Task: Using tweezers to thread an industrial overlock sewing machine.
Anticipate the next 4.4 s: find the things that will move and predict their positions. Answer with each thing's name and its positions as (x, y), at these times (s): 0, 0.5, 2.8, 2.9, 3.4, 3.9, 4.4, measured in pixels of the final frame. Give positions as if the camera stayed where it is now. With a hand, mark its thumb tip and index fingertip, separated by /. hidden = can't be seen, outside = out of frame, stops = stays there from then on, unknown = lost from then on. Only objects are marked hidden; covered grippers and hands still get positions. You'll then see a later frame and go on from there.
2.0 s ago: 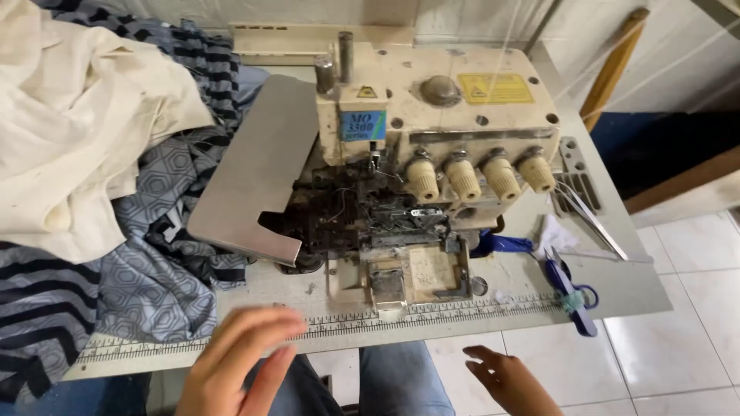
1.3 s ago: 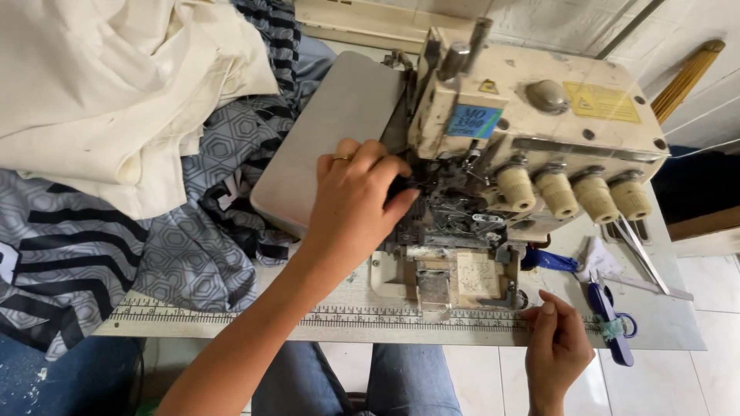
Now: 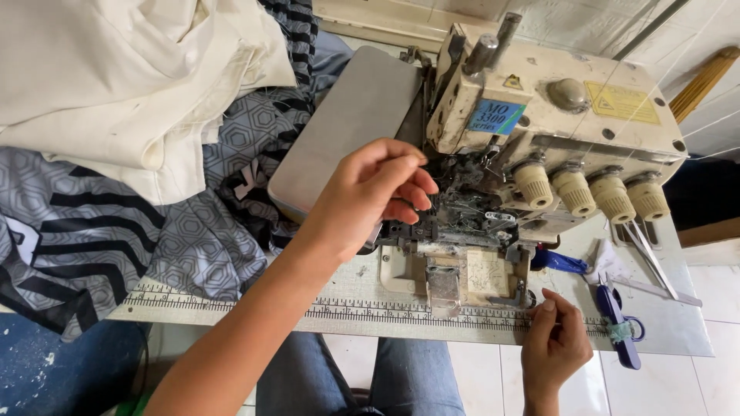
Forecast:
blue thread snips: (616, 324) (616, 324) (616, 324) (616, 324) (616, 324) (617, 306) (608, 349)
left hand: (416, 161)/(424, 166) (399, 155)/(407, 159) (317, 400)/(333, 380) (380, 388)/(372, 374) (496, 395)/(495, 378) (485, 335)/(495, 339) (610, 310)/(608, 319)
right hand: (555, 302)/(545, 294) (556, 301)/(546, 293) (431, 313)/(422, 326) (460, 344)/(446, 354) (680, 399)/(667, 388) (611, 313)/(631, 305) (630, 395)/(628, 333)

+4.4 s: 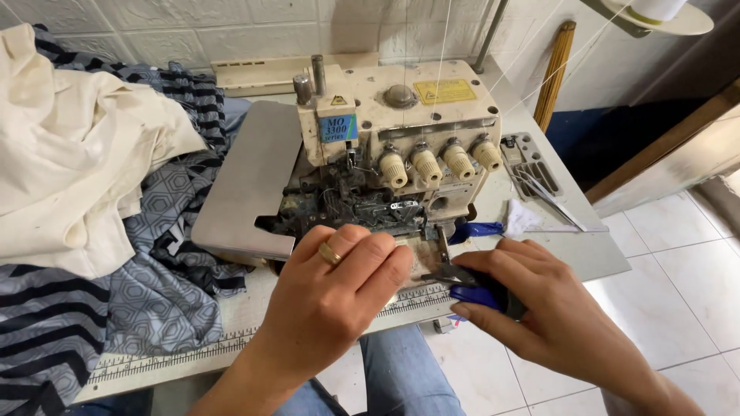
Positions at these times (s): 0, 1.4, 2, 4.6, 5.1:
blue thread snips: (476, 289) hidden hidden (542, 276) (542, 276)
bent-tip metal tweezers: (553, 201) (553, 201) (553, 201) (376, 235) (582, 298)
left hand: (402, 250)/(401, 257) (180, 405)/(182, 384) (287, 407)/(294, 407) unknown
right hand: (456, 313)/(452, 267) (477, 254)/(471, 232) (484, 240)/(479, 235) (347, 250)/(355, 235) (540, 301)/(551, 289)

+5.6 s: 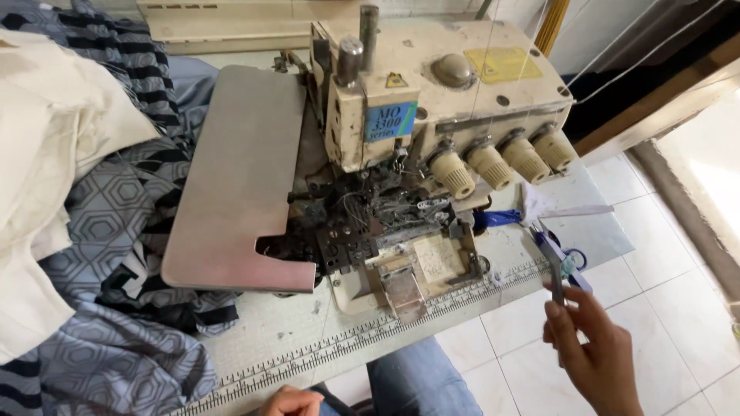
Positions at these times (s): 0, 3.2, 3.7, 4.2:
bent-tip metal tweezers: (554, 273) (555, 192) (532, 198) (434, 238)
right hand: (544, 310)/(541, 293) (536, 213)/(523, 211) (517, 216)/(505, 218) (428, 258)/(433, 255)

